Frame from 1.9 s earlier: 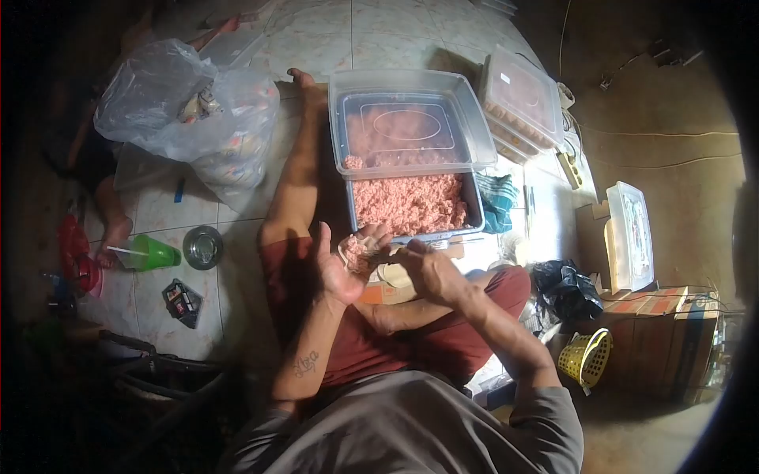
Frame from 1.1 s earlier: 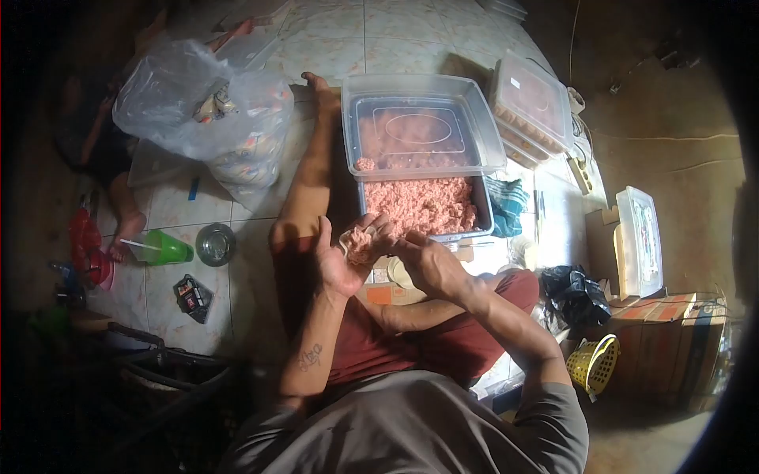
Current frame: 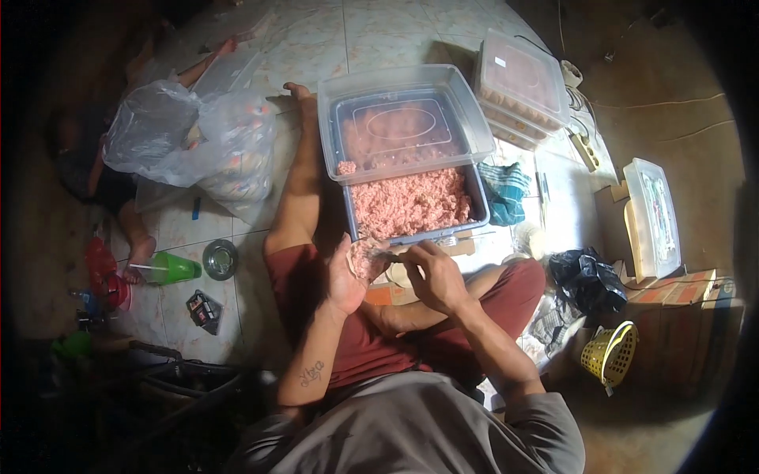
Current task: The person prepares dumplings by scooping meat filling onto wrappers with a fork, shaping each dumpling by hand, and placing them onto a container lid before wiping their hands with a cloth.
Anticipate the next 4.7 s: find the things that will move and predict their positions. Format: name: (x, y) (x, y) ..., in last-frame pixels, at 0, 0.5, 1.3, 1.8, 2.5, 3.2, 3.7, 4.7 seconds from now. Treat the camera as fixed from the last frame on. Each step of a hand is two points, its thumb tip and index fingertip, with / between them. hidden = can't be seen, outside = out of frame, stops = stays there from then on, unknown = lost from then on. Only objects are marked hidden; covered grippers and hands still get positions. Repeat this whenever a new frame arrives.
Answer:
metal fork: (391, 256) (392, 246) (408, 246) (414, 262) (395, 261) (391, 265) (390, 264) (394, 259)
left hand: (341, 235)/(373, 237) (374, 261)/(383, 243) (389, 259)/(382, 238) (395, 257)/(380, 236) (400, 259)/(381, 240) (402, 268)/(380, 245) (389, 255)/(376, 242) (381, 266)/(369, 258)
right hand: (411, 263)/(407, 258) (394, 248)/(391, 245) (414, 256)/(405, 260) (420, 272)/(411, 270) (409, 274)/(400, 263) (401, 283)/(391, 273) (413, 275)/(407, 268) (414, 273)/(409, 272)

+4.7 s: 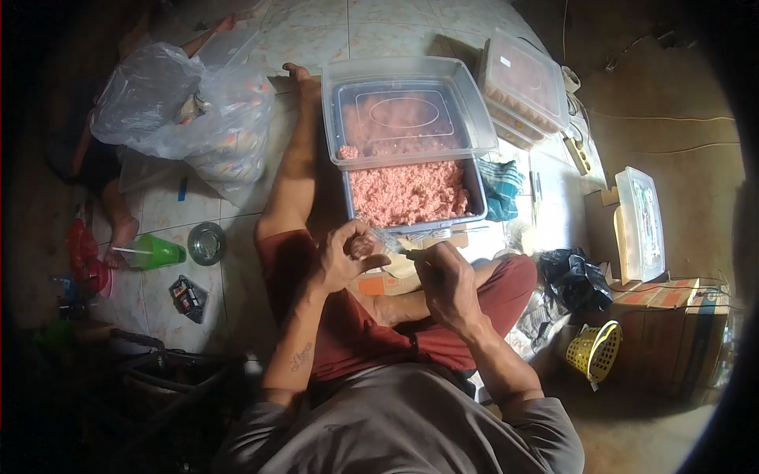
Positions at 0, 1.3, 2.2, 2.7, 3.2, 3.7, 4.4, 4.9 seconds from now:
metal fork: (401, 249) (395, 242) (404, 231) (450, 249) (446, 252) (433, 204) (415, 187) (406, 186)
meat dumpling in round wrapper: (361, 245) (346, 245) (348, 234) (367, 125) (371, 144) (363, 153) stops
left hand: (384, 255)/(371, 246) (378, 255)/(365, 244) (371, 250)/(357, 227) (377, 135)/(371, 124) (390, 143)/(366, 146) (401, 253)/(402, 244) (420, 273)/(412, 269) (417, 262)/(415, 264)
right hand: (420, 264)/(415, 262) (419, 256)/(414, 251) (426, 250)/(425, 243) (465, 263)/(466, 259) (459, 266)/(461, 262) (451, 213)/(450, 210) (414, 185)/(411, 186) (414, 189)/(413, 190)

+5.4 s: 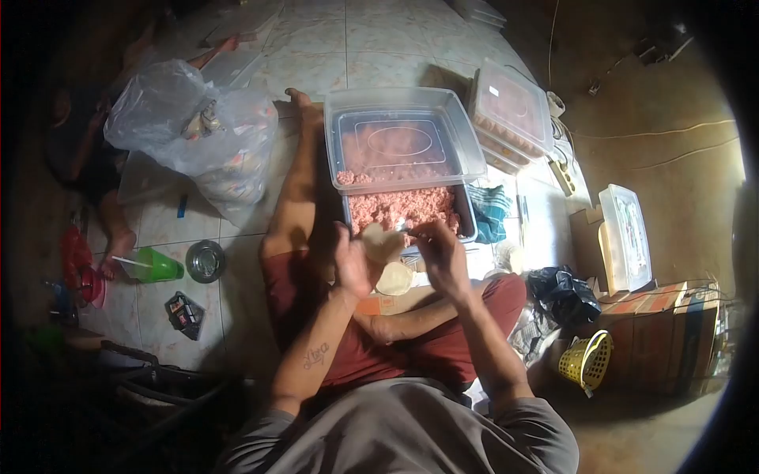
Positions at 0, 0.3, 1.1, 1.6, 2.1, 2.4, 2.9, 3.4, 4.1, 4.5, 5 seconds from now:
metal fork: (409, 231) (383, 267) (381, 227) (381, 263) (376, 262) (382, 256) (387, 231) (389, 261) (378, 276) (385, 276) (386, 283)
meat dumpling in round wrapper: (382, 243) (363, 250) (337, 261) (347, 256) (351, 265) (344, 267) (349, 257) (349, 252) (361, 264) (363, 260) (355, 253)
left hand: (336, 223)/(389, 220) (324, 226)/(376, 218) (300, 240)/(342, 233) (313, 232)/(365, 229) (315, 237)/(365, 240) (316, 238)/(355, 236) (371, 268)/(365, 253) (367, 257)/(359, 243) (375, 268)/(371, 254) (391, 271)/(377, 250) (384, 267)/(368, 248)
right hand: (422, 239)/(419, 233) (402, 275)/(394, 269) (401, 229)/(394, 229) (404, 276)/(388, 257) (404, 281)/(394, 266) (391, 263)/(393, 259) (393, 241)/(388, 235) (401, 268)/(394, 265) (384, 283)/(377, 277) (389, 290)/(380, 288) (394, 292)/(386, 290)

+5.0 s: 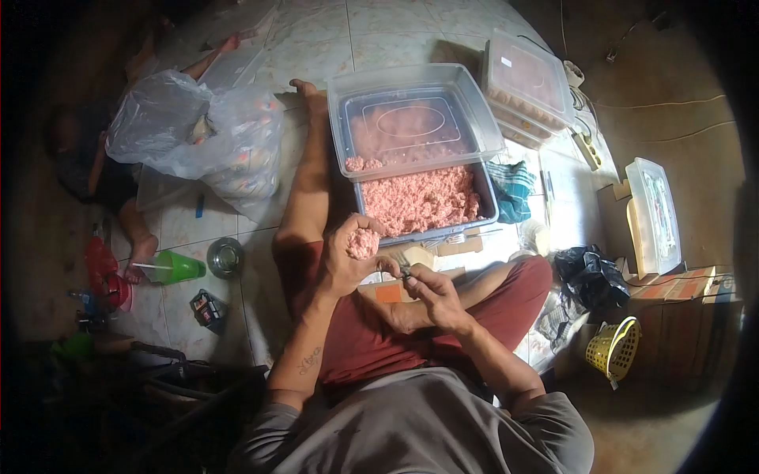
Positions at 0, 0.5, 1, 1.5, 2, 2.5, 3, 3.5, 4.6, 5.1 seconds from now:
metal fork: (401, 271) (421, 252) (401, 247) (430, 253) (394, 258) (427, 263) (421, 256) (422, 235) (415, 247) (423, 251)
meat dumpling in round wrapper: (363, 243) (353, 230) (360, 233) (353, 242) (373, 246) (355, 251) (367, 256) (378, 260) (373, 259) (371, 254)
left hand: (394, 257)/(377, 237) (386, 246)/(367, 212) (396, 249)/(370, 228) (383, 260)/(368, 228) (392, 250)/(374, 237) (385, 266)/(371, 249) (393, 269)/(382, 252) stops
right hand: (409, 281)/(401, 279) (426, 269)/(417, 260) (417, 265)/(408, 250) (449, 266)/(448, 259) (416, 272)/(410, 264) (431, 277)/(432, 277) (447, 272)/(443, 266) (443, 250)/(440, 246) (441, 268)/(432, 257) (441, 270)/(436, 261)

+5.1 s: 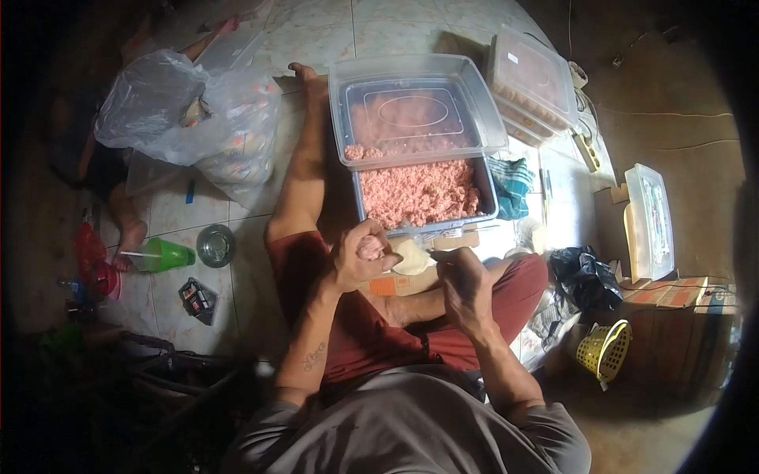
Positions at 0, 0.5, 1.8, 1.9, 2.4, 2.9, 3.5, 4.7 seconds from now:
metal fork: (425, 246) (399, 256) (470, 243) (473, 242) hidden hidden hidden (433, 225)
meat dumpling in round wrapper: (370, 248) (377, 245) (365, 136) (363, 137) (351, 140) stops
left hand: (397, 256)/(386, 243) (401, 252)/(388, 241) (383, 138)/(361, 137) (382, 133)/(366, 128) (414, 268)/(405, 266) (357, 174)/(334, 157) (394, 241)/(393, 240) (383, 207)/(416, 197)
right hand: (442, 267)/(437, 257) (433, 269)/(426, 261) (483, 261)/(482, 254) (479, 255)/(478, 248) (434, 188)/(438, 191) (451, 172)/(449, 175) (446, 186)/(445, 191) (447, 238)/(445, 231)

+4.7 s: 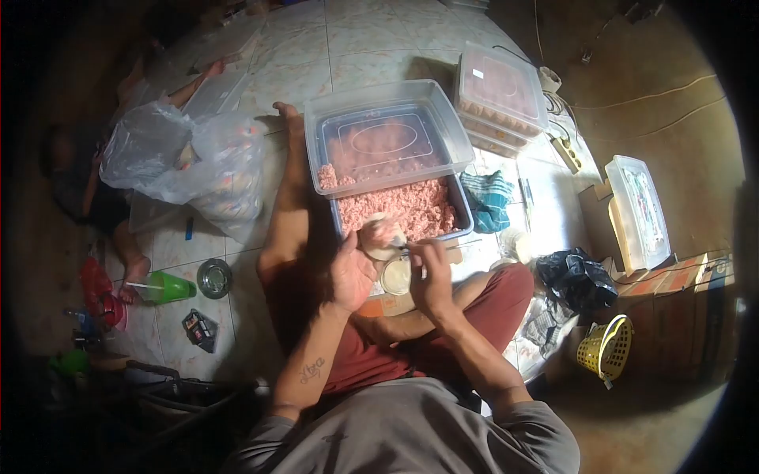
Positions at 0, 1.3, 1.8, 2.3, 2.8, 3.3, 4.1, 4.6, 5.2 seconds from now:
metal fork: (401, 244) (370, 260) (367, 245) (369, 260) (370, 278) (372, 284) (376, 293) (375, 276) (373, 282)
meat dumpling in round wrapper: (381, 237) (350, 266) (351, 277) (350, 260) (352, 267) (350, 266) (341, 261) (354, 266) (359, 270)
left hand: (349, 231)/(382, 219) (307, 248)/(359, 241) (328, 257)/(357, 250) (380, 274)/(360, 259) (382, 277)/(369, 261) (382, 286)/(366, 261) (370, 276)/(353, 256) (375, 267)/(359, 260) (378, 273)/(363, 267)
right hand: (416, 255)/(413, 248) (404, 272)/(385, 255) (362, 271)/(358, 268) (384, 269)/(377, 262) (376, 285)/(366, 278) (375, 293)/(367, 285) (385, 302)/(376, 298) (394, 280)/(393, 280) (392, 295)/(393, 292)

